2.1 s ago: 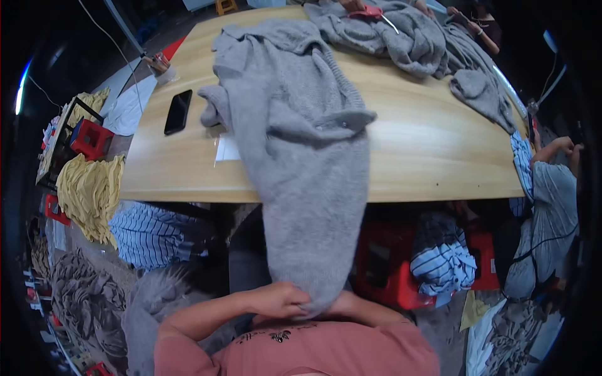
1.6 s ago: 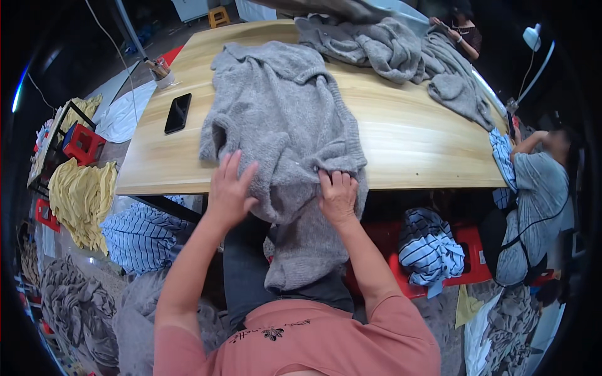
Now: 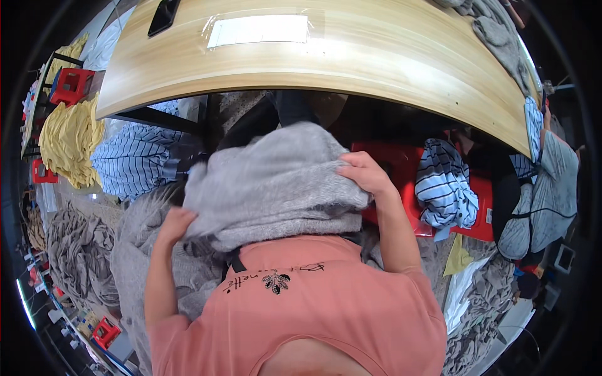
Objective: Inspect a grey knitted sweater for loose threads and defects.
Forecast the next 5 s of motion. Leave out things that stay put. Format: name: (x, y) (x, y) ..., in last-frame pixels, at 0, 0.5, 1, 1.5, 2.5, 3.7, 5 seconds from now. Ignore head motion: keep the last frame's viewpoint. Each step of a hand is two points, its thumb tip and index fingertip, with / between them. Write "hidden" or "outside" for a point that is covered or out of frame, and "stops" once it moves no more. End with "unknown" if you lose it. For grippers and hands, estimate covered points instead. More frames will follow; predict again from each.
left hand: (197, 213)/(190, 223) (319, 177)/(325, 166) (294, 150)/(298, 143) (297, 173)/(302, 164) (297, 186)/(298, 180) (275, 186)/(282, 177) (269, 171)/(273, 171)
right hand: (336, 169)/(338, 175) (364, 158)/(364, 157) (343, 186)/(348, 170) (313, 176)/(322, 156) (306, 205)/(299, 200) (300, 186)/(300, 183) (324, 173)/(317, 161)

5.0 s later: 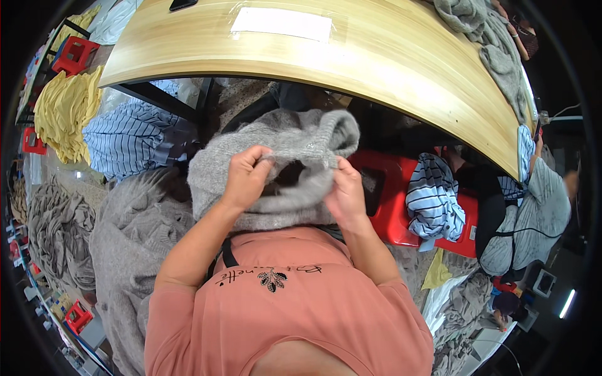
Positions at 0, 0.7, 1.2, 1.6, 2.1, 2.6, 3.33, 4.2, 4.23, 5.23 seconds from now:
left hand: (273, 161)/(277, 162) (274, 172)/(267, 174) (275, 169)/(275, 167) (286, 190)/(280, 192) (299, 191)/(300, 188) (295, 197)/(297, 190) (293, 175)/(292, 175) (299, 190)/(302, 188) (298, 190)/(302, 187) (286, 178)/(290, 174)
right hand: (326, 170)/(321, 158) (355, 188)/(353, 180) (324, 201)/(326, 189) (385, 186)/(391, 169) (329, 217)/(321, 200) (308, 198)/(304, 190) (323, 207)/(317, 199) (313, 195)/(311, 190) (313, 194)/(312, 188) (302, 181)/(295, 177)

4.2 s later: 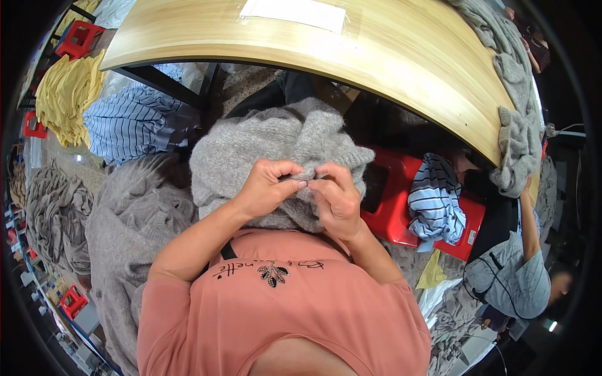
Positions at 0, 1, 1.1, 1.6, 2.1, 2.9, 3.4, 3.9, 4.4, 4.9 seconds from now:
left hand: (301, 184)/(305, 181) (289, 171)/(294, 167) (290, 171)/(296, 167) (288, 174)/(297, 171) (288, 171)/(295, 164) (291, 166)/(299, 161) (277, 160)/(281, 155) (285, 166)/(286, 161) (287, 166)/(289, 164) (292, 168)/(294, 169)
right hand: (317, 189)/(316, 184) (306, 175)/(299, 170) (307, 175)/(298, 170) (307, 179)/(314, 181) (312, 176)/(308, 167) (310, 172)/(314, 175) (326, 158)/(327, 152) (306, 166)/(305, 162) stops

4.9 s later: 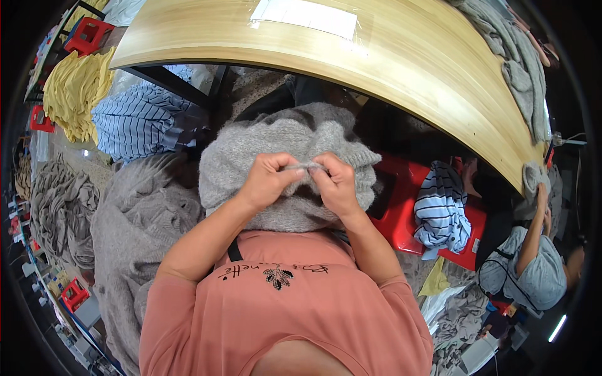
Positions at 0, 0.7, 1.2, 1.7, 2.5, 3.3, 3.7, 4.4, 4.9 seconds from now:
left hand: (301, 174)/(302, 175) (303, 154)/(302, 151) (306, 170)/(307, 167) (296, 151)/(298, 148) (312, 171)/(314, 174) (314, 185)/(314, 191) (310, 185)/(313, 185) (295, 180)/(301, 175) (295, 179)/(301, 175)
right hand: (312, 171)/(311, 167) (340, 219)/(351, 217) (324, 182)/(346, 173) (374, 183)/(380, 169) (325, 229)/(321, 223) (330, 202)/(321, 193) (327, 194)/(318, 185) (318, 183)/(308, 171) (318, 187)/(310, 178)

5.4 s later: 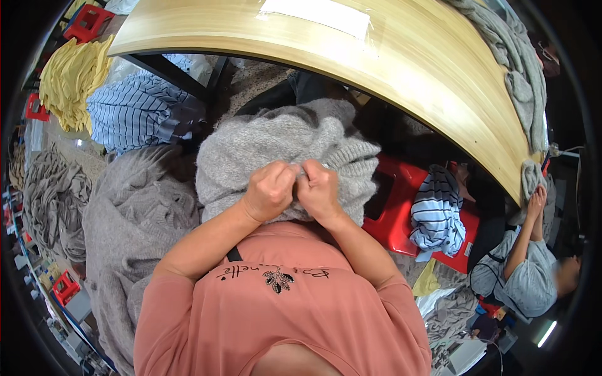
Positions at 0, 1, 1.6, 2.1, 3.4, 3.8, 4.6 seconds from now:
left hand: (287, 173)/(296, 169) (287, 184)/(295, 180) (281, 159)/(280, 154) (286, 170)/(286, 165) (301, 165)/(298, 166) (298, 170)/(296, 169) (291, 172)/(297, 173)
right hand: (305, 175)/(306, 176) (311, 198)/(309, 190) (341, 171)/(337, 158) (307, 169)/(306, 165) (318, 187)/(316, 182) (322, 186)/(317, 181) (328, 180)/(332, 169)

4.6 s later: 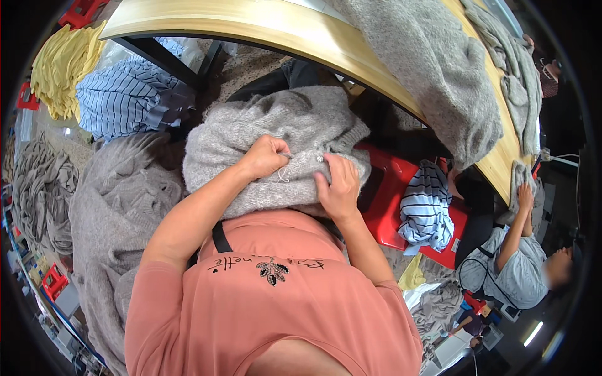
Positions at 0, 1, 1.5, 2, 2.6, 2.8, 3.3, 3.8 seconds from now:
right hand: (321, 170)/(326, 159) (303, 174)/(298, 169) (303, 167)/(299, 162) (300, 169)/(298, 167) (294, 165)/(294, 167) (298, 170)/(296, 170) stops

